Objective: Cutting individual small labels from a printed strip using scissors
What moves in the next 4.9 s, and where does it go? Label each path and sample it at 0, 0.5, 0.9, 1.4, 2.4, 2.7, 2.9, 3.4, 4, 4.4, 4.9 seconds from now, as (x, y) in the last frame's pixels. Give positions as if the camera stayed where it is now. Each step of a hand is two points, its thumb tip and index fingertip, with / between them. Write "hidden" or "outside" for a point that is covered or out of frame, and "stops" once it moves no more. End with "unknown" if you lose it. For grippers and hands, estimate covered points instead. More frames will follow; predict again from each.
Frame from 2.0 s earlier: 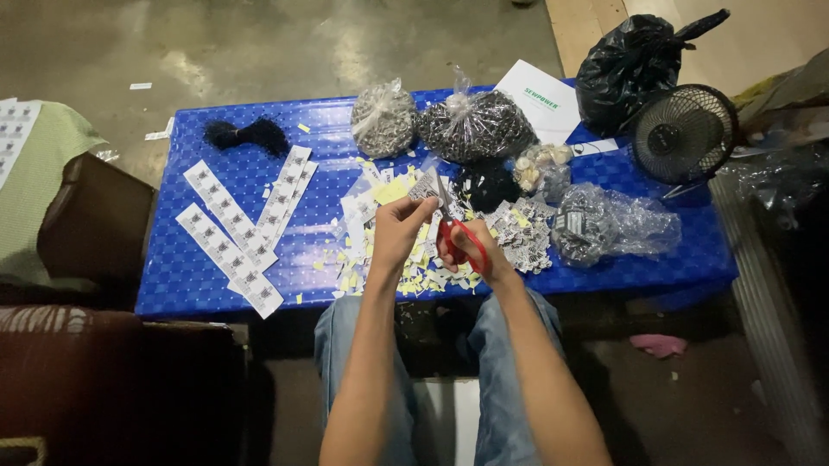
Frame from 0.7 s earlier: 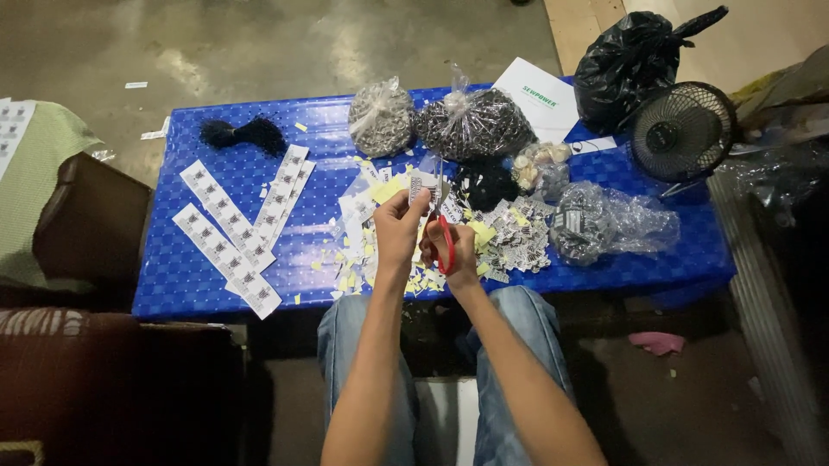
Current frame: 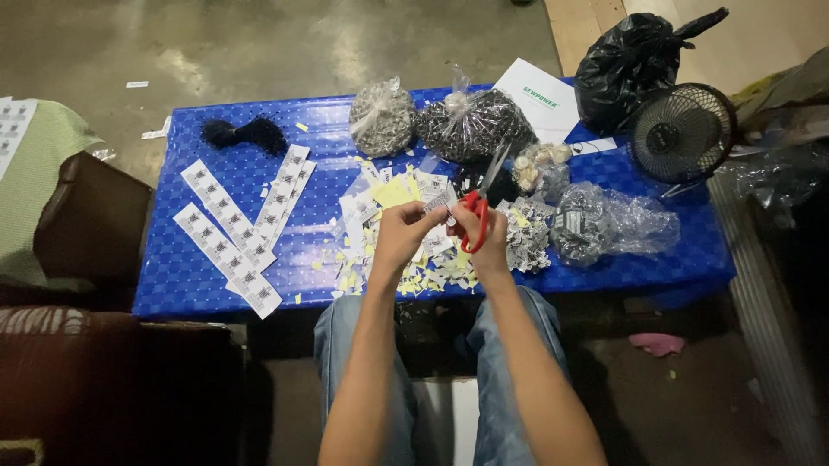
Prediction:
red-handled scissors: (481, 197) (481, 196) (444, 221) (445, 221) (445, 222) (438, 219) stops
small printed label piece: (439, 203) (447, 195) (426, 182) (431, 183) (428, 184) (426, 182) (424, 181) (414, 182) (418, 186) stops
left hand: (447, 213)/(437, 221) (450, 205)/(448, 210) (422, 192)/(428, 199) (430, 193)/(435, 197) (427, 191)/(433, 194) (425, 189)/(429, 192) (423, 188)/(429, 193) (417, 186)/(421, 192) (423, 188)/(426, 201) stops
right hand: (450, 203)/(451, 216) (451, 205)/(453, 215) (421, 227)/(419, 243) (424, 230)/(432, 255) (428, 231)/(442, 258) (425, 227)/(434, 260) (422, 225)/(430, 259) stops

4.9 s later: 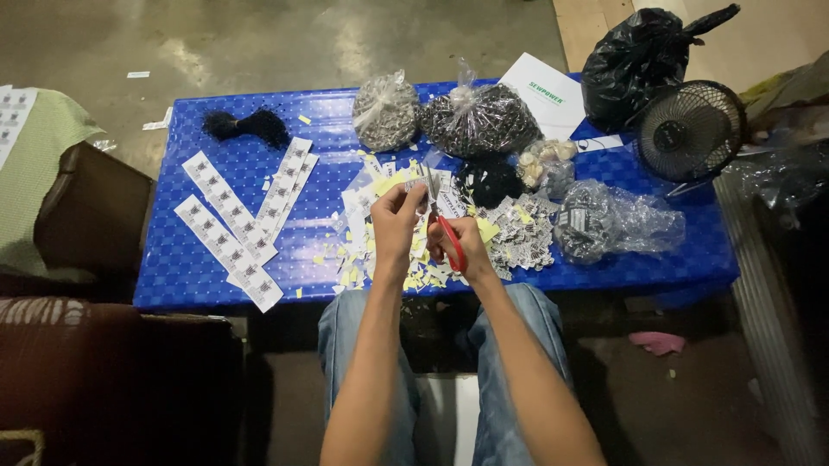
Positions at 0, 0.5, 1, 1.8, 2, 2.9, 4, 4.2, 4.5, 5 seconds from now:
red-handled scissors: (437, 216) (436, 215) (436, 216) (439, 217) (439, 216) (438, 215) (481, 195) (495, 194) (487, 193) (454, 210)
small printed label piece: (418, 185) (419, 185) (419, 187) (426, 188) (427, 188) (426, 184) (448, 200) (451, 199) (442, 186) (437, 183)
left hand: (424, 185)/(427, 199) (427, 183)/(428, 200) (428, 187)/(431, 196) (431, 186)/(434, 190) (432, 187)/(435, 191) (429, 182)/(435, 186) (450, 195)/(452, 198) (464, 202)/(455, 207) (442, 187)/(446, 199) (438, 183)/(440, 194)
right hand: (419, 223)/(431, 251) (423, 216)/(428, 256) (424, 216)/(430, 255) (424, 216)/(426, 248) (428, 215)/(423, 245) (422, 220)/(428, 250) (449, 207)/(457, 213) (463, 197)/(465, 206) (457, 195)/(460, 209) (432, 210)/(432, 229)

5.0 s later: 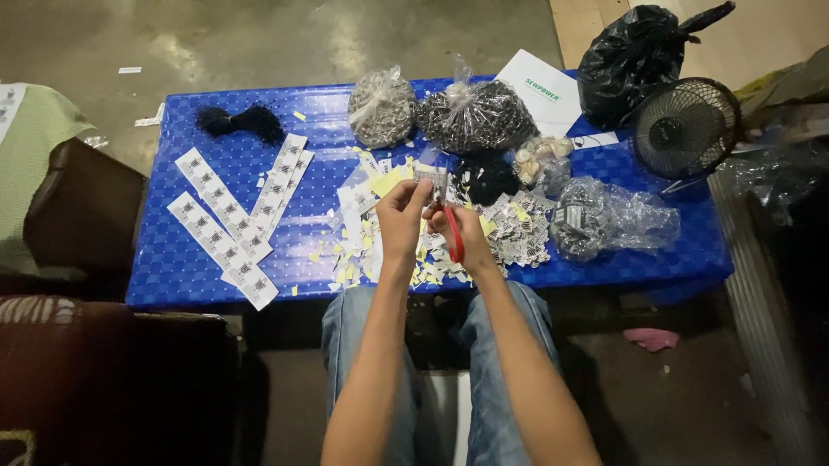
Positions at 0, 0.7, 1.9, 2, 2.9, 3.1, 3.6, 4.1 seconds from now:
left hand: (430, 179)/(432, 190) (440, 187)/(442, 195) (443, 188)/(446, 202) (442, 188)/(444, 200) (434, 183)/(439, 190) (430, 183)/(433, 194) stops
right hand: (425, 207)/(425, 226) (432, 197)/(434, 228) (437, 200)/(432, 231) (439, 200)/(432, 233) (433, 205)/(429, 244) (435, 209)/(430, 245) (443, 218)/(442, 246) (423, 207)/(422, 244)

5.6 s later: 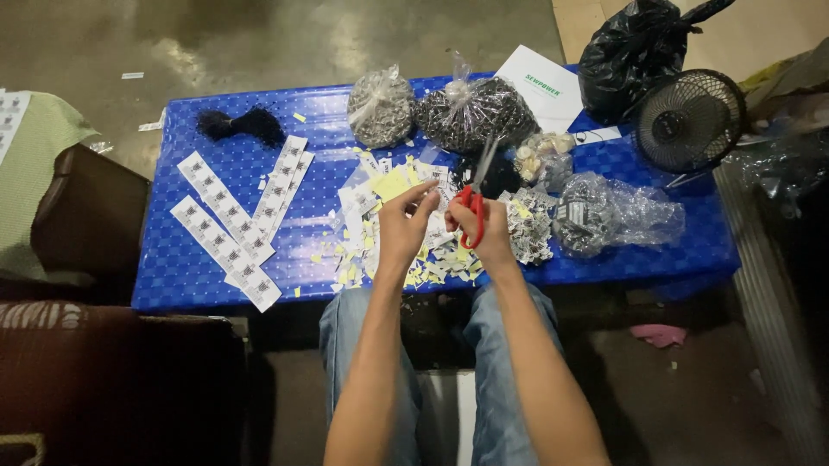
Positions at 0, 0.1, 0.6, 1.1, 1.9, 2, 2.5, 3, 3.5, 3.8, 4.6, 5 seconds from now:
red-handled scissors: (474, 193) (472, 193) (482, 187) (446, 208) stops
small printed label piece: (440, 197) (441, 198) (440, 184) (415, 175) stops
left hand: (438, 192)/(438, 181) (436, 191)/(430, 174) (454, 195)/(445, 188) (427, 183)/(425, 185) (431, 187)/(430, 200) stops
right hand: (442, 205)/(443, 214) (442, 203)/(442, 215) (451, 195)/(450, 206) (421, 219)/(429, 232) (425, 219)/(436, 243) (426, 218)/(435, 244) (430, 215)/(438, 249) (426, 216)/(437, 249) (429, 213)/(435, 252) (432, 216)/(442, 250) (432, 207)/(428, 244) (431, 210)/(440, 249)

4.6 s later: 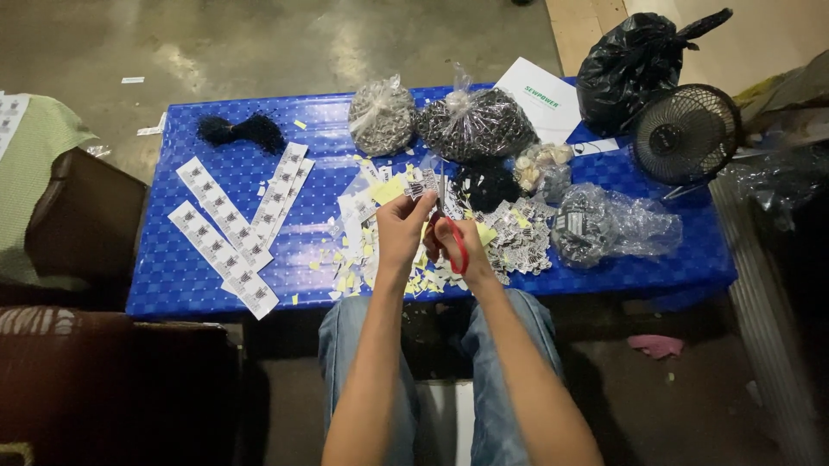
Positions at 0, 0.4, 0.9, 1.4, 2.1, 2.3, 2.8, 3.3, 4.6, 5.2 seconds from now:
small printed label piece: (424, 186) (420, 186) (422, 186) (429, 187) (430, 188) (431, 188) (432, 190) (433, 198) (422, 203) (419, 203)
left hand: (432, 196)/(428, 216) (431, 199)/(428, 211) (431, 198)/(427, 214) (438, 196)/(434, 216) (433, 198)/(432, 212) (438, 200)/(434, 214) (437, 199)/(435, 216) (441, 198)/(443, 208) (437, 197)/(438, 199) (436, 195)/(436, 197)
right hand: (432, 216)/(427, 252) (431, 219)/(438, 257) (434, 216)/(436, 256) (434, 213)/(427, 253) (435, 212)/(432, 253) (437, 212)/(438, 252) (437, 208)/(435, 250) (442, 216)/(447, 254) (438, 220)/(437, 258) (430, 213)/(428, 252)

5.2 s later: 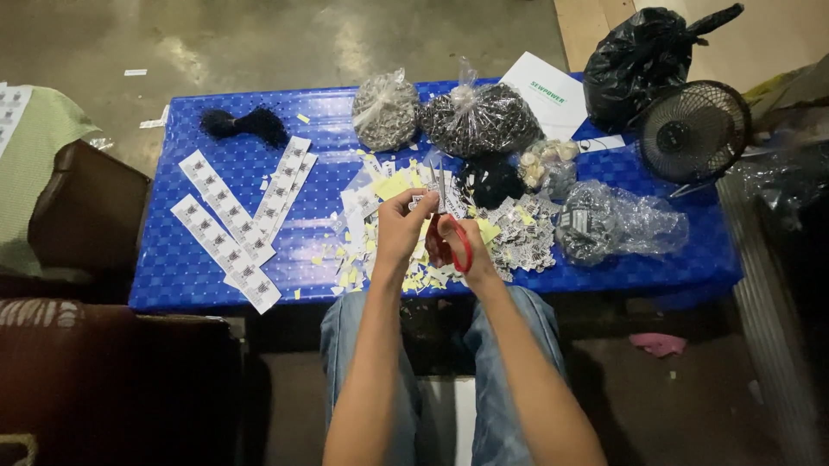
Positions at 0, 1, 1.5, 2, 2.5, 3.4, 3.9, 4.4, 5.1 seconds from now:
red-handled scissors: (442, 214) (473, 201) (522, 221) (508, 224) (502, 218) (469, 203) (451, 196) (459, 195) (463, 201)
small printed label piece: (422, 199) (439, 206) (505, 225) hidden hidden hidden hidden hidden hidden
small white folded label strip: hidden hidden hidden hidden (448, 225) (438, 223) (427, 222) (431, 214) (419, 215)
left hand: (439, 192)/(440, 193) (455, 199)/(450, 200) (419, 197)/(419, 201) (443, 247)/(430, 233) (466, 227)/(439, 218) (430, 208)/(435, 215) (436, 207)/(442, 224) (449, 207)/(439, 238) (435, 210)/(436, 230)
right hand: (433, 210)/(430, 249) (439, 210)/(444, 218) (511, 197)/(512, 212) (502, 200)/(500, 213) (489, 196)/(488, 208) (435, 214)/(445, 213) (433, 217)/(440, 217) (443, 210)/(442, 211) (432, 211)/(442, 224)

